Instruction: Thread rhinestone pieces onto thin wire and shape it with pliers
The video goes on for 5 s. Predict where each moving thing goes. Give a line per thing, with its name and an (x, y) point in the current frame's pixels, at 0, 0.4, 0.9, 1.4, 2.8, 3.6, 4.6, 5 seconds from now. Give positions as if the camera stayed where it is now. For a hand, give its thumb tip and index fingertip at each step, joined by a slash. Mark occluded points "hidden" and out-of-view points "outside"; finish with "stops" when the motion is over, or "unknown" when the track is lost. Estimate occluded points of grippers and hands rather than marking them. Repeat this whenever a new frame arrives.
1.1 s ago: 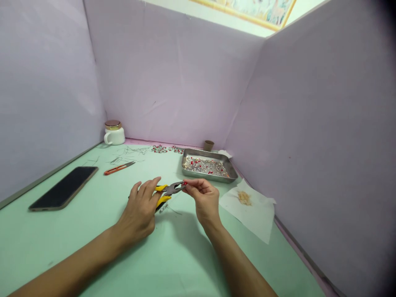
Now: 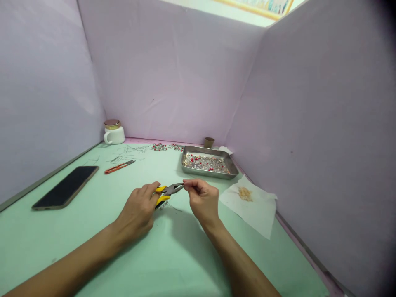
left hand: (146, 208)/(164, 194) (145, 209)/(163, 192) (144, 211)/(161, 192) (144, 208)/(162, 191) (146, 208)/(161, 193) (148, 211)/(166, 201) (146, 202)/(160, 189) (147, 202)/(158, 194)

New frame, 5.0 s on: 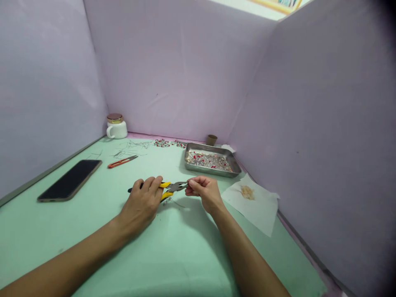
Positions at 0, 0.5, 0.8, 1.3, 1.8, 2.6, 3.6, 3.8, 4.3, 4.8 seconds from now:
yellow and black pliers: (164, 191) (164, 190) (164, 191) (161, 191) (158, 183) (163, 189) (162, 192) (162, 192) (161, 194) (160, 186)
small red rhinestone piece on wire: (187, 183) (186, 184) (186, 184) (184, 180) (189, 175) (186, 182) (185, 185) (185, 185) (184, 186) (185, 180)
left hand: (151, 196)/(162, 189) (152, 196)/(163, 190) (153, 195)/(162, 193) (148, 199)/(162, 192) (146, 196)/(160, 182) (148, 199)/(161, 188) (151, 198)/(160, 194) (150, 198)/(159, 195) (149, 201)/(159, 198) (148, 200)/(160, 189)
right hand: (189, 181)/(189, 183) (186, 182)/(187, 185) (186, 181)/(187, 183) (186, 178)/(185, 180) (192, 177)/(192, 174) (187, 181)/(186, 181) (187, 185)/(185, 186) (186, 186)/(184, 187) (186, 186)/(184, 187) (186, 180)/(186, 180)

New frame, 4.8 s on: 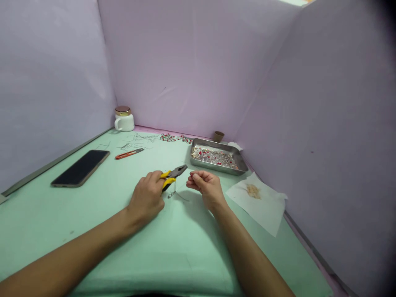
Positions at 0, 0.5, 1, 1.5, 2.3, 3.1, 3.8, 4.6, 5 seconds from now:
yellow and black pliers: (166, 179) (161, 171) (169, 194) (170, 196) hidden (168, 182) (168, 186) (164, 179) (168, 195)
left hand: (153, 191)/(166, 182) (157, 192)/(168, 176) (157, 212)/(176, 203) (155, 217)/(178, 209) unknown
right hand: (192, 174)/(191, 174) (197, 172)/(196, 171) (197, 172)/(197, 169) (197, 172)/(194, 170) (196, 174)/(195, 171) (193, 176)/(191, 175) (193, 177)/(191, 176) (196, 172)/(196, 170) (193, 173)/(191, 173)

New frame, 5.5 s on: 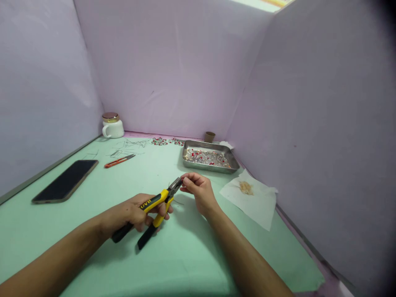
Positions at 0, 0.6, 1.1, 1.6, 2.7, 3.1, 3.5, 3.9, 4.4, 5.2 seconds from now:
yellow and black pliers: (161, 202) (160, 203) (155, 190) (157, 195) (161, 201) (160, 200) (156, 191) (159, 192) (161, 192) (161, 196)
left hand: (147, 224)/(159, 216) (144, 227)/(157, 218) (146, 211)/(155, 203) (150, 215)/(157, 206) (151, 222)/(165, 213) (143, 225)/(163, 216) (142, 216)/(161, 205) (146, 218)/(164, 205) (145, 217)/(167, 202) (147, 223)/(171, 203)
right hand: (183, 179)/(182, 178) (183, 179)/(181, 179) (187, 176)/(186, 175) (186, 177)/(187, 173) (182, 180)/(181, 176) (182, 179)/(181, 177) (188, 176)/(189, 172) (187, 176)/(186, 173) stops

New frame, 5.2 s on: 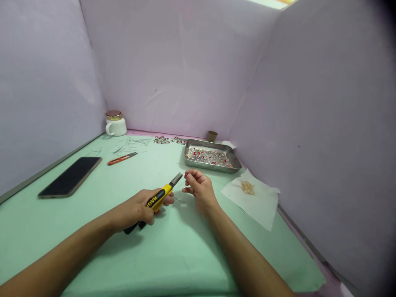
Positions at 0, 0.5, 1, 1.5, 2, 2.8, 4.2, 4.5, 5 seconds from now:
yellow and black pliers: (163, 194) (164, 195) (163, 197) (164, 199) (163, 196) (161, 193) (162, 188) (160, 184) (161, 184)
left hand: (149, 220)/(173, 200) (147, 222)/(171, 204) (146, 222)/(167, 211) (149, 222)/(169, 212) (144, 223)/(168, 211) (146, 217)/(165, 209) (146, 210)/(168, 197) (147, 201)/(166, 187) (148, 199)/(165, 185)

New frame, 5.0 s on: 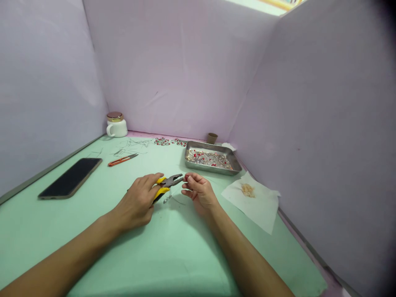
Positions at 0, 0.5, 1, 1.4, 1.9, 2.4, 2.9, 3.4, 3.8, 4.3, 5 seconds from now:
yellow and black pliers: (161, 186) (162, 187) (163, 188) (163, 190) (163, 191) (162, 189) (162, 187) (163, 190) (157, 186) (162, 201) (163, 203)

